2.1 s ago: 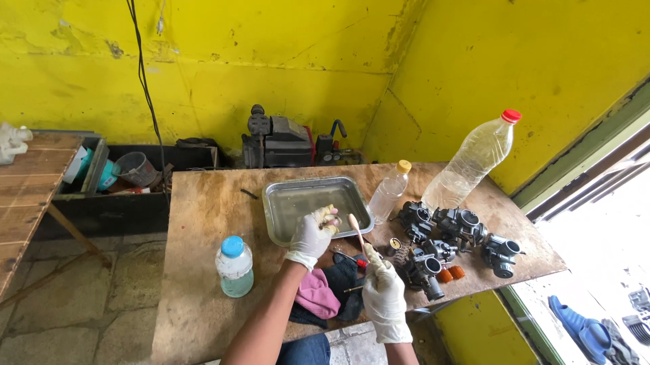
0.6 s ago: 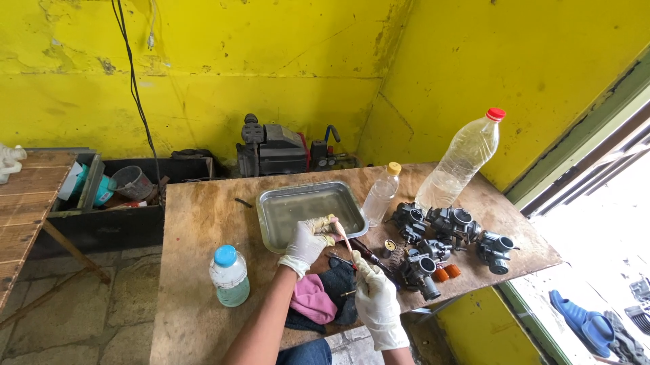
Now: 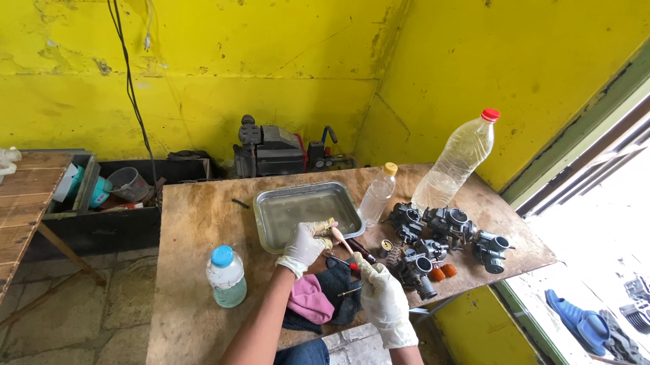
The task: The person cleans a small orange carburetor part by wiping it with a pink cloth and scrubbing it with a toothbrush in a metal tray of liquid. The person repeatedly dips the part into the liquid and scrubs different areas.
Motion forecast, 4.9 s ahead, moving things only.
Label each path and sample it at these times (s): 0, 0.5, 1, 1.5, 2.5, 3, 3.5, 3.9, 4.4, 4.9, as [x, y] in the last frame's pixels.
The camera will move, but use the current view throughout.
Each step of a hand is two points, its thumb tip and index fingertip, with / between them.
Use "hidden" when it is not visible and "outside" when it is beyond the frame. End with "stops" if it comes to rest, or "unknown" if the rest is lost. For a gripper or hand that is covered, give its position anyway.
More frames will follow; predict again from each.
pale pink toothbrush: [348, 247] [355, 251] [327, 279] [339, 284] [339, 284] [339, 284] [339, 284] [339, 284] [331, 284] [321, 278]
small metal carburetor part: [330, 230] [325, 228] [317, 225] [343, 238] hidden hidden hidden hidden hidden hidden
left hand: [331, 244]/[339, 222] [331, 234]/[330, 220] [326, 228]/[326, 215] [339, 243]/[342, 235] [334, 238]/[331, 232] [319, 227]/[321, 220] [303, 221]/[305, 213] [301, 220]/[305, 213] [303, 226]/[306, 213] [308, 224]/[311, 207]
right hand: [366, 275]/[358, 254] [370, 276]/[370, 289] [340, 287]/[338, 268] [348, 251]/[348, 231] [368, 254]/[366, 248] [358, 258]/[357, 255] [358, 257]/[359, 254] [359, 257]/[361, 255] [330, 290]/[334, 280] [332, 284]/[331, 281]

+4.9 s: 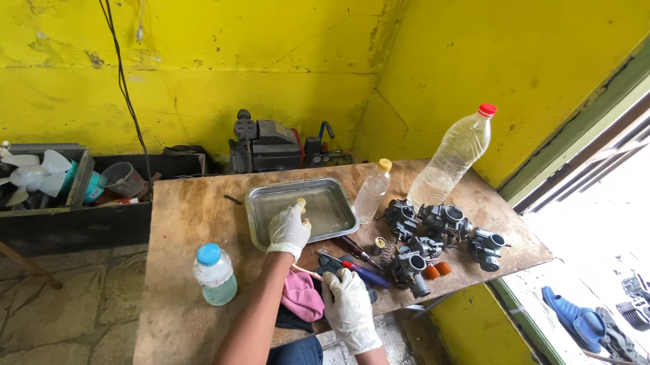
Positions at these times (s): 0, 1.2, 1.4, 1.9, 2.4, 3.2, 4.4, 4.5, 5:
pale pink toothbrush: [315, 276] [314, 274] [314, 275] [314, 275] [313, 275] [314, 270] [344, 239] [340, 244] [344, 238]
small metal carburetor part: hidden hidden hidden hidden hidden [315, 201] [323, 215] stops
left hand: [303, 221]/[305, 204] [311, 194]/[316, 195] [307, 197]/[313, 198] [302, 200]/[306, 198] [300, 202]/[302, 203] [318, 203]/[323, 207] [324, 218]/[330, 216] stops
right hand: [325, 282]/[325, 279] [324, 279]/[325, 274] [325, 279]/[325, 274] [325, 281]/[326, 277] [326, 281]/[326, 278] [328, 280]/[326, 275] [354, 259]/[352, 249] [352, 266]/[350, 251] [355, 261]/[354, 248]

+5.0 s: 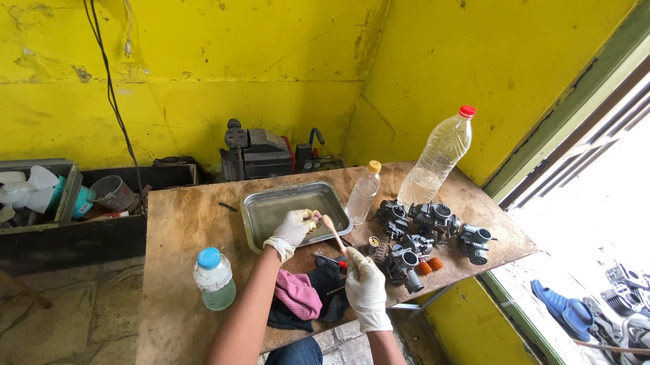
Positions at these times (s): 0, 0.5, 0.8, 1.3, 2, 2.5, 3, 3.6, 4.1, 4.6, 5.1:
pale pink toothbrush: [338, 239] [337, 241] [338, 241] [336, 241] [341, 241] [342, 242] [338, 216] [352, 230] [350, 232] [346, 243] [343, 241]
small metal carburetor part: [317, 219] [315, 220] [317, 221] [316, 220] [316, 221] [317, 222] [329, 230] [330, 227] [328, 228] [320, 219] [321, 220]
left hand: [318, 220]/[323, 217] [317, 223]/[323, 217] [322, 226]/[326, 216] [322, 222]/[326, 218] [319, 221]/[325, 221] [319, 223]/[325, 223] [333, 229]/[337, 226] [335, 228]/[336, 223] [334, 231]/[336, 224] [325, 218]/[327, 213] [326, 220]/[328, 214]
right hand: [349, 261]/[348, 248] [348, 262]/[346, 251] [348, 262]/[348, 250] [346, 263]/[345, 251] [352, 264]/[351, 253] [352, 264]/[352, 255] [333, 234]/[334, 235] [354, 251]/[358, 249] [357, 260]/[354, 245] [351, 269]/[354, 255] [349, 266]/[351, 252]

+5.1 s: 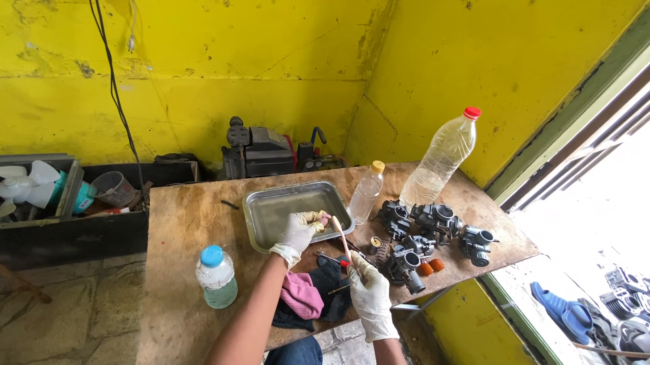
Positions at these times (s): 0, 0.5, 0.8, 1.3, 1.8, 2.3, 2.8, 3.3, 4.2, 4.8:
pale pink toothbrush: [344, 241] [343, 243] [343, 244] [350, 239] [345, 227] [350, 211] [354, 212] [357, 225] [351, 249] [352, 248]
small metal carburetor part: [323, 220] [322, 222] [323, 223] [325, 224] [329, 224] [339, 234] [340, 234] [331, 228] stops
left hand: [327, 220]/[330, 214] [327, 222]/[331, 217] [330, 225]/[331, 217] [332, 225]/[332, 216] [336, 226]/[334, 219] [343, 240]/[343, 231] [346, 239]/[344, 230] [334, 234]/[334, 230] [332, 231]/[328, 226] [330, 234]/[329, 227]
right hand: [350, 267]/[352, 253] [353, 269]/[352, 254] [351, 271]/[351, 257] [355, 265]/[357, 251] [347, 248]/[341, 247] [336, 232]/[338, 231] [343, 232]/[348, 244] [359, 246]/[354, 251] [358, 270]/[358, 262] [363, 272]/[363, 260]

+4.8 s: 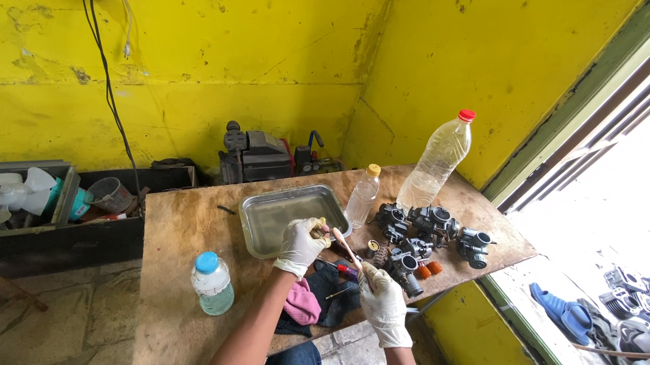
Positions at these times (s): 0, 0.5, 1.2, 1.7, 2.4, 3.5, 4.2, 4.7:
pale pink toothbrush: [349, 251] [351, 251] [350, 253] [348, 254] [349, 250] [350, 246] [345, 240] [330, 216]
left hand: [327, 237]/[326, 231] [328, 238]/[327, 231] [327, 241]/[327, 232] [326, 243]/[327, 233] [331, 235]/[330, 225] [321, 222]/[322, 217] [321, 223]/[322, 213] [333, 231]/[329, 215]
right hand: [361, 276]/[360, 263] [364, 272]/[364, 260] [362, 275]/[362, 263] [360, 277]/[360, 267] [358, 272]/[357, 261] [359, 270]/[359, 259] [349, 264]/[347, 255] [320, 230]/[326, 219]

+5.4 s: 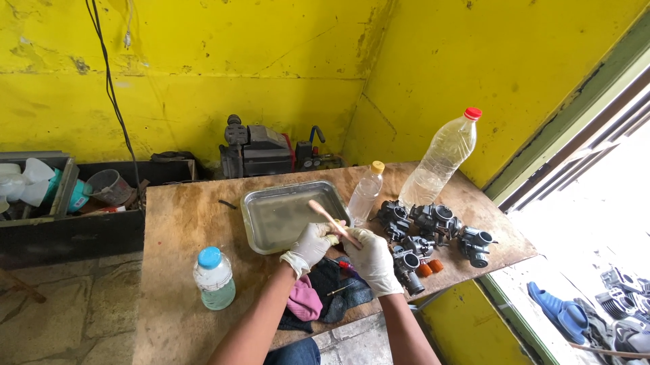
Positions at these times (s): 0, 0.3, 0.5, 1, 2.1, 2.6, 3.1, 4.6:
pale pink toothbrush: [335, 224] [348, 234] [345, 240] [357, 231] [364, 265] [363, 264] [361, 263] [349, 244]
left hand: [343, 237]/[349, 227] [332, 224]/[332, 219] [322, 228]/[320, 224] [301, 228]/[304, 212] [319, 228]/[336, 220] [329, 230]/[336, 224] [327, 231]/[333, 234] [317, 218]/[321, 220]
right hand: [342, 244]/[342, 231] [354, 257]/[357, 252] [354, 260]/[358, 258] [360, 252]/[356, 252] [359, 281]/[356, 274] [358, 281]/[355, 273] [358, 282]/[354, 274] [356, 272]/[353, 258]

